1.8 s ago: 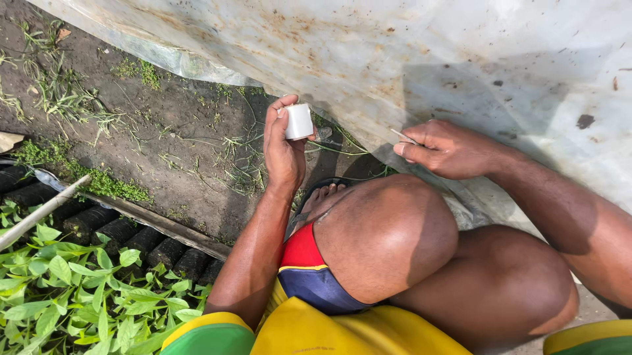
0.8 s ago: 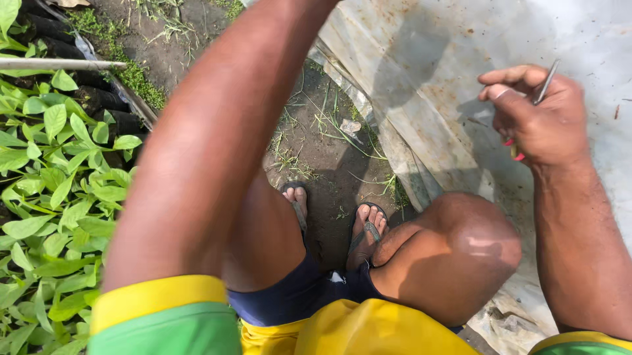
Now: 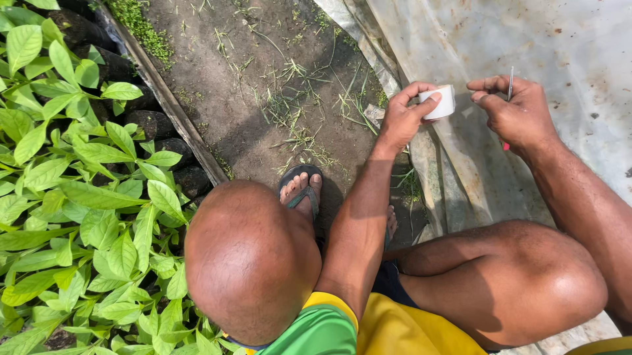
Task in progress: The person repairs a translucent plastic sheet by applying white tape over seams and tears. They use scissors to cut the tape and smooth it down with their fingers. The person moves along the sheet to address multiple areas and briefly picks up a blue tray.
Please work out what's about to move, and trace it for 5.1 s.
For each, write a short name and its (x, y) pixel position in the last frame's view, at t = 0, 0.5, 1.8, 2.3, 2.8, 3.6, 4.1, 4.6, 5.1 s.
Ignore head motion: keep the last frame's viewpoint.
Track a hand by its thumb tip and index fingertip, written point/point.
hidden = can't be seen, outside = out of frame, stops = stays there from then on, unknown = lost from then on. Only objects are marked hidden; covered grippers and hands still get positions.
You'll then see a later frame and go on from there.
white tape roll: (436, 103) (424, 112) (436, 134) (432, 132) (428, 137) (440, 115) (447, 101) (452, 99) (454, 97)
small pink-handled scissors: (509, 106) (473, 117) (482, 137) (481, 137) (476, 139) (502, 102) (493, 89) (492, 86) (497, 81)
left hand: (436, 98)/(437, 93) (423, 110)/(424, 103) (446, 136)/(430, 136) (428, 124)/(430, 129) (429, 123)/(422, 136) (453, 108)/(441, 106) (459, 97)/(447, 93) (464, 95)/(452, 91) (466, 94)/(453, 89)
right hand: (476, 97)/(472, 90) (440, 113)/(444, 110) (459, 138)/(462, 144) (451, 131)/(452, 136) (448, 135)/(450, 142) (473, 105)/(482, 108) (479, 93)/(489, 96) (483, 95)/(493, 94) (481, 92)/(508, 84)

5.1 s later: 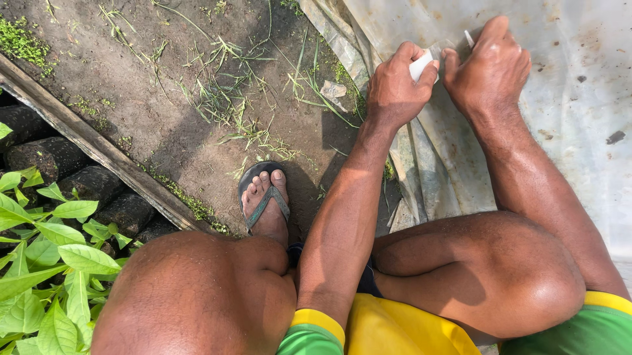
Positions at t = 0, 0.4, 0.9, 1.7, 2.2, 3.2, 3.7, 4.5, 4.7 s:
white tape roll: (423, 67) (421, 65) (425, 62) (422, 65) (424, 67) (412, 75) stops
small pink-handled scissors: (470, 41) (473, 28) (479, 37) (480, 40) (464, 89) (439, 168) (439, 130) (437, 107) (436, 104)
left hand: (436, 64)/(420, 58) (436, 61)/(421, 55) (438, 58)/(423, 54) (433, 67)/(418, 48) (435, 67)/(425, 35) (424, 69)/(415, 53) (423, 72)/(415, 53) (424, 69)/(415, 59) (423, 68)/(415, 60)
right hand: (452, 57)/(483, 46) (455, 47)/(481, 45) (467, 48)/(480, 50) (460, 57)/(479, 59) (472, 62)/(483, 59) (435, 176)/(422, 162) (438, 156)/(431, 137) (435, 130)/(430, 113) (434, 128)/(430, 113)

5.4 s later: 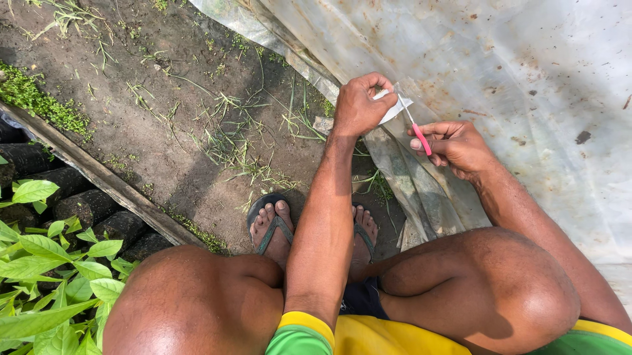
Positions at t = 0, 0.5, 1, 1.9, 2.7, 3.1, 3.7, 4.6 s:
white tape roll: (388, 106) (390, 105) (390, 104) (389, 106) (375, 113) (352, 132) (369, 147) (369, 145)
small pink-handled scissors: (415, 126) (415, 123) (416, 125) (412, 119) (407, 118) (426, 143) (424, 126) (405, 107)
left hand: (393, 97)/(388, 92) (395, 96)/(390, 93) (396, 94)/(391, 92) (396, 96)/(390, 93) (382, 108)/(376, 101) (351, 104)/(356, 108) (378, 123)/(381, 127) (376, 120)/(380, 125)
right hand: (418, 148)/(413, 135) (416, 144)/(413, 131) (416, 147)/(415, 133) (411, 139)/(411, 126) (406, 140)/(407, 125) (423, 157)/(417, 141) (446, 138)/(419, 90) (430, 125)/(404, 79)

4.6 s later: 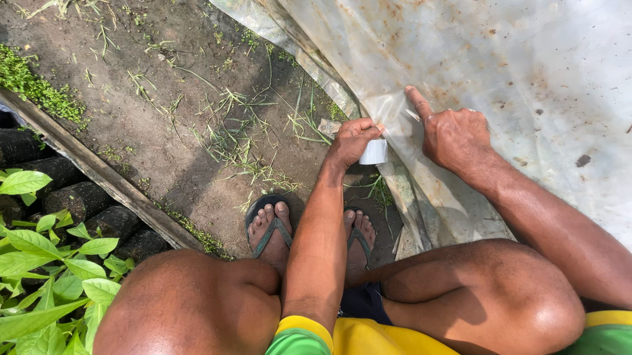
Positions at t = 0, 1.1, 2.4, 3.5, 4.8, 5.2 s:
white tape roll: (373, 152) (373, 152) (367, 153) outside outside outside
small pink-handled scissors: (414, 116) (430, 133) hidden (500, 211) hidden hidden
left hand: (382, 127)/(385, 132) (381, 128)/(381, 136) (378, 129)/(378, 135) outside outside outside
right hand: (438, 136)/(415, 88) (442, 153)/(431, 102) (436, 143)/(418, 95) (478, 215)/(461, 206) (408, 267)/(401, 256) (407, 288)/(404, 275)

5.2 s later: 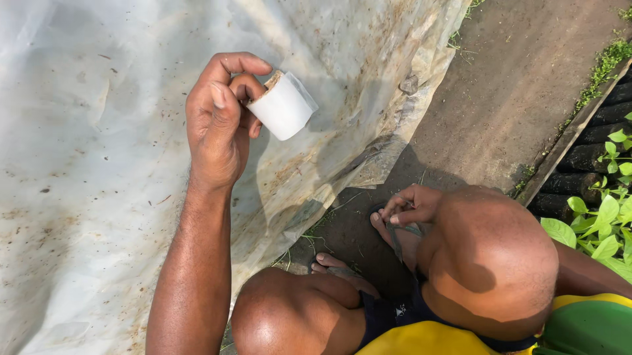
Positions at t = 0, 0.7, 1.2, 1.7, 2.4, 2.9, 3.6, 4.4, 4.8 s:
white tape roll: (281, 106) (313, 125) (298, 125) (297, 129) (327, 141) (340, 161) (346, 160) (219, 174) (202, 221)
small pink-handled scissors: hidden hidden hidden hidden hidden hidden (373, 154) (346, 160) hidden
left hand: (217, 88)/(262, 77) (298, 112)/(298, 94) (286, 115)/(284, 86) (276, 120)/(281, 89) (321, 140)/(312, 101) (343, 173)/(332, 143) (349, 174)/(339, 142) (238, 191)/(195, 186) (222, 230)/(191, 236)
right hand: (396, 210)/(385, 208) (345, 136)/(357, 97) (325, 150)/(347, 94) (348, 154)/(358, 103) (333, 144)/(352, 98) (362, 138)/(365, 132) (352, 150)/(357, 157) (316, 160)/(331, 162) (314, 235)/(314, 226)

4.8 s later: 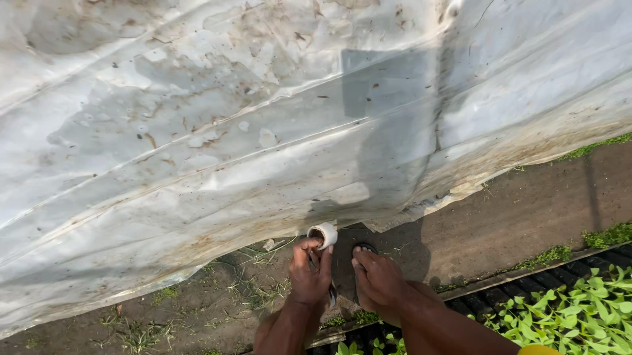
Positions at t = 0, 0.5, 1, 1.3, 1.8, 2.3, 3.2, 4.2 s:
white tape roll: (322, 236) outside outside outside outside outside outside outside
left hand: (328, 246)/(315, 241) outside outside outside outside outside outside outside
right hand: (355, 266)/(356, 260) outside outside outside outside outside outside outside

